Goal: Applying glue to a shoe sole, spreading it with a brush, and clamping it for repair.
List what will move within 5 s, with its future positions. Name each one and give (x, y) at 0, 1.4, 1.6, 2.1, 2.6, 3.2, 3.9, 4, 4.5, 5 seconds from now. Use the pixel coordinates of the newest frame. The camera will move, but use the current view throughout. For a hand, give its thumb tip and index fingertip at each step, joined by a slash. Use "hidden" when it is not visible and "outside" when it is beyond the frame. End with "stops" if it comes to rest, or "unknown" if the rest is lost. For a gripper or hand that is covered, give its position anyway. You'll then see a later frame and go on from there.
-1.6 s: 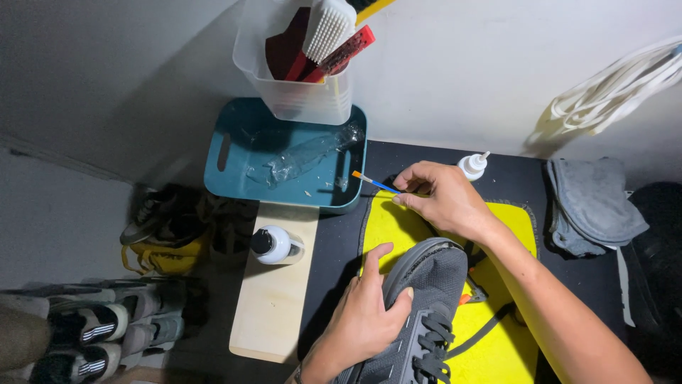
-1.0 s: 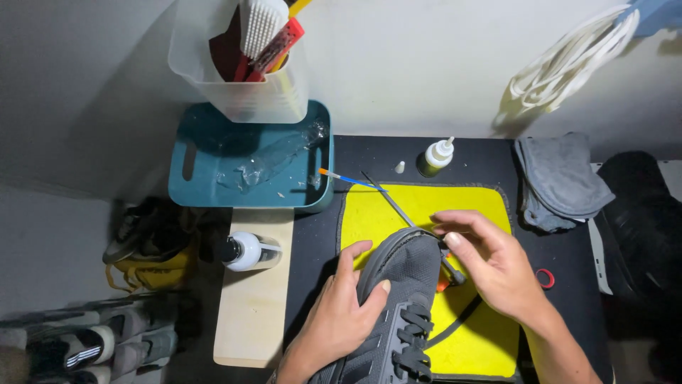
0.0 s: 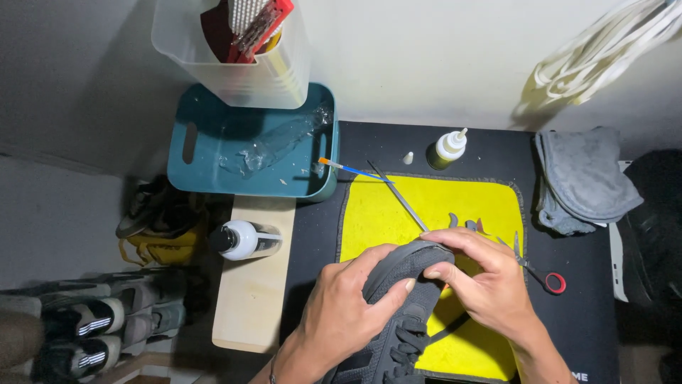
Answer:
dark grey sneaker: (396, 320) (399, 323) (398, 328) (399, 332) (401, 337) (402, 336) (404, 334) (401, 333) (386, 330) (392, 337)
black bar clamp with orange pads: (420, 222) (420, 222) (420, 222) (420, 222) (420, 222) (420, 222) (420, 222) (420, 222) (420, 222) (442, 255)
left hand: (408, 283)/(400, 249) (413, 291)/(411, 258) (404, 305)/(399, 268) (402, 308)/(400, 269) (407, 308)/(410, 270) (407, 308)/(410, 266) (414, 295)/(419, 263) (408, 284)/(413, 260) (392, 274)/(389, 248) (400, 292)/(395, 261)
right hand: (424, 266)/(425, 241) (431, 264)/(419, 258) (433, 273)/(418, 261) (427, 282)/(424, 264) (424, 292)/(416, 273) (424, 290)/(420, 274) (426, 279)/(423, 267) (428, 275)/(416, 259) (485, 255)/(456, 226) (464, 262)/(452, 242)

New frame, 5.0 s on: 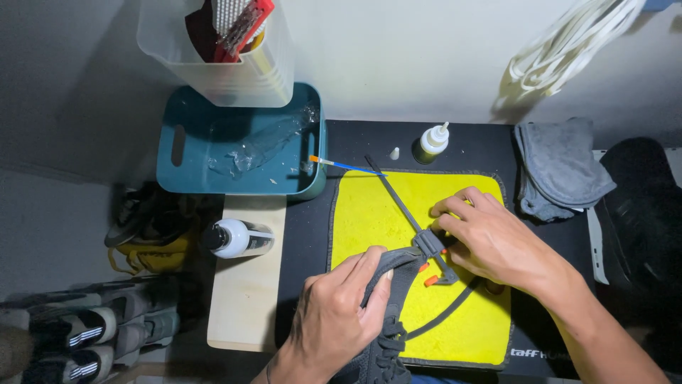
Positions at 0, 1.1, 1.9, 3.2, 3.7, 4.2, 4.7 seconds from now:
dark grey sneaker: (384, 322) (379, 321) (394, 344) (405, 356) stops
black bar clamp with orange pads: (428, 242) (455, 279) (454, 267) (446, 245) (441, 246) stops
left hand: (389, 279)/(383, 249) (383, 275)/(379, 250) (404, 285)/(402, 271) (418, 302)/(417, 263) stops
right hand: (451, 250)/(439, 232) (480, 288)/(459, 257) (493, 306)/(501, 290) (465, 265)/(478, 198) (459, 270)/(467, 214) (482, 271)/(474, 222) (472, 279)/(475, 221)

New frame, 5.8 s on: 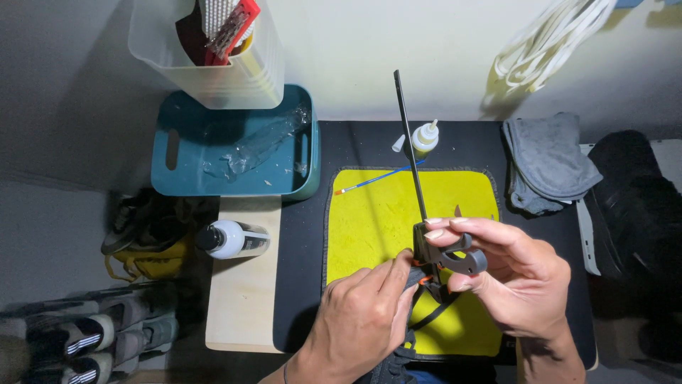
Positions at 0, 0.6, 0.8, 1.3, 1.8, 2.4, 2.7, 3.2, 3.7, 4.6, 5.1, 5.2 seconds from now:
dark grey sneaker: (401, 350) (400, 350) (402, 349) (400, 349) (399, 349) (392, 346) (389, 346) (391, 343) (384, 315) (382, 334) stops
black bar clamp with orange pads: (429, 244) (429, 244) (430, 244) (428, 244) (424, 240) (425, 239) (424, 238) (423, 235) (420, 229) (414, 222) (411, 216) (412, 212)
left hand: (413, 290)/(410, 251) (411, 288)/(409, 254) (412, 287)/(407, 256) (411, 288)/(406, 257) (409, 284)/(407, 253) (410, 284)/(404, 253) (410, 280)/(407, 253) (408, 275)/(405, 254) (393, 319)/(367, 261) (381, 303)/(369, 275) (375, 295)/(369, 276) (375, 293)/(367, 274)
right hand: (449, 278)/(459, 224) (458, 276)/(465, 241) (457, 275)/(467, 200) (454, 279)/(449, 218) (453, 266)/(458, 244) (448, 263)/(445, 207) (449, 257)/(448, 217) (447, 255)/(448, 226) (428, 244)/(421, 199) (414, 248)/(419, 191) (410, 269)/(401, 228) (410, 268)/(400, 226)

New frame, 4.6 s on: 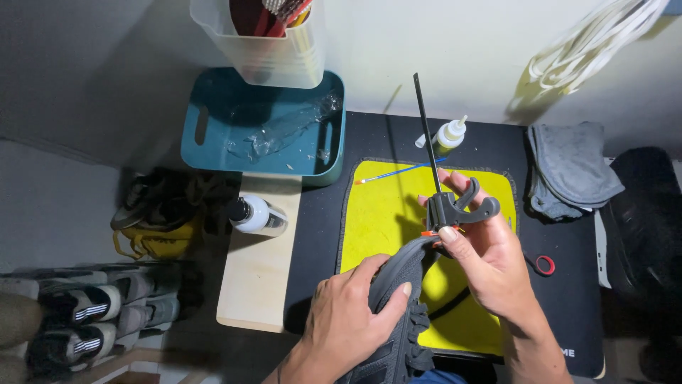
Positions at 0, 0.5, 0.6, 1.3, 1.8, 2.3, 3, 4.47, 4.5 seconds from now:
dark grey sneaker: (399, 320) (399, 313) (398, 315) (399, 319) (409, 318) (418, 320) (427, 315) (422, 280) (422, 280)
black bar clamp with orange pads: (443, 210) (439, 205) (440, 202) (449, 197) (439, 198) (446, 200) (449, 188) (459, 186) (459, 186)
left hand: (405, 286)/(392, 260) (400, 278)/(392, 261) (400, 275)/(390, 259) (411, 275)/(398, 250) (418, 285)/(395, 261) (426, 282)/(404, 255) (440, 276)/(407, 239) (410, 160)/(410, 155) (411, 154)/(411, 150)
right hand: (445, 233)/(453, 179) (436, 254)/(429, 216) (437, 253)/(427, 214) (430, 250)/(421, 218) (433, 243)/(417, 219) (438, 243)/(424, 226) (445, 231)/(431, 214) (522, 176)/(510, 164) (517, 174)/(506, 155)

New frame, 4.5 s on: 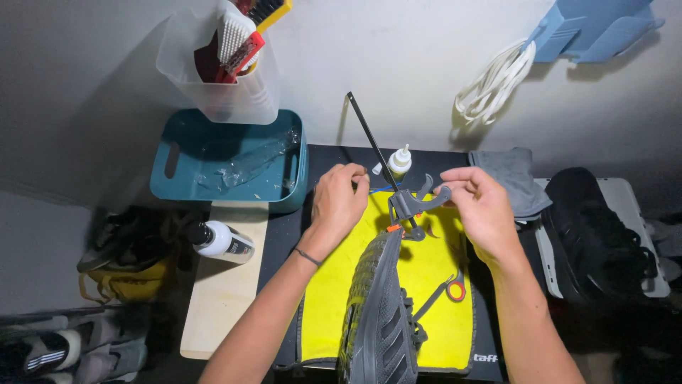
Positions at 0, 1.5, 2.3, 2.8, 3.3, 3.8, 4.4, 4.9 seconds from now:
small white glue cap: (377, 169) (415, 140) (410, 147) hidden hidden hidden hidden hidden
left hand: (365, 177)/(365, 174) (390, 151)/(386, 135) (402, 171)/(399, 152) (400, 175)/(397, 153) (402, 169)/(391, 166) stops
right hand: (452, 190)/(443, 175) (421, 132)/(422, 128) (412, 144)/(411, 144) (405, 142)/(412, 144) (402, 141)/(414, 144) (405, 140)/(419, 145) (406, 148)/(413, 144) (401, 150)/(408, 141)

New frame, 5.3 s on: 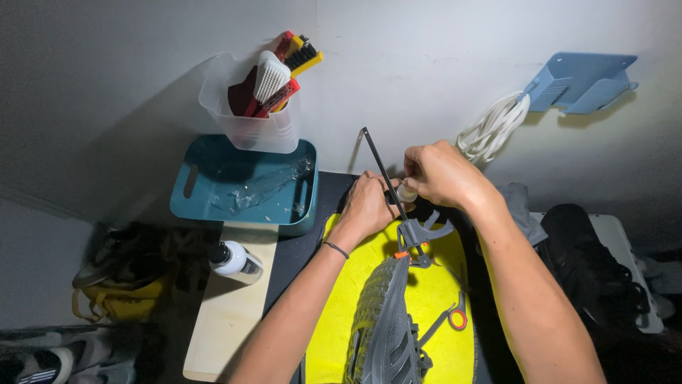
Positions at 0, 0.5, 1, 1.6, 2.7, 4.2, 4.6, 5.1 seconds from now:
small blue paintbrush: hidden hidden hidden (384, 218) (314, 193) (312, 202) (342, 234) (342, 234)
left hand: (407, 202)/(401, 197) (406, 204)/(399, 199) (406, 210)/(398, 190) (357, 222)/(364, 215) (349, 207)/(353, 205) (332, 221)/(340, 218) (289, 335)/(295, 316) outside
right hand: (409, 184)/(415, 180) (408, 183)/(414, 181) (406, 184)/(414, 184) (439, 165)/(434, 185) (373, 227)/(367, 224) (423, 247)/(420, 242) (441, 267)/(432, 256) (405, 359)/(419, 364)

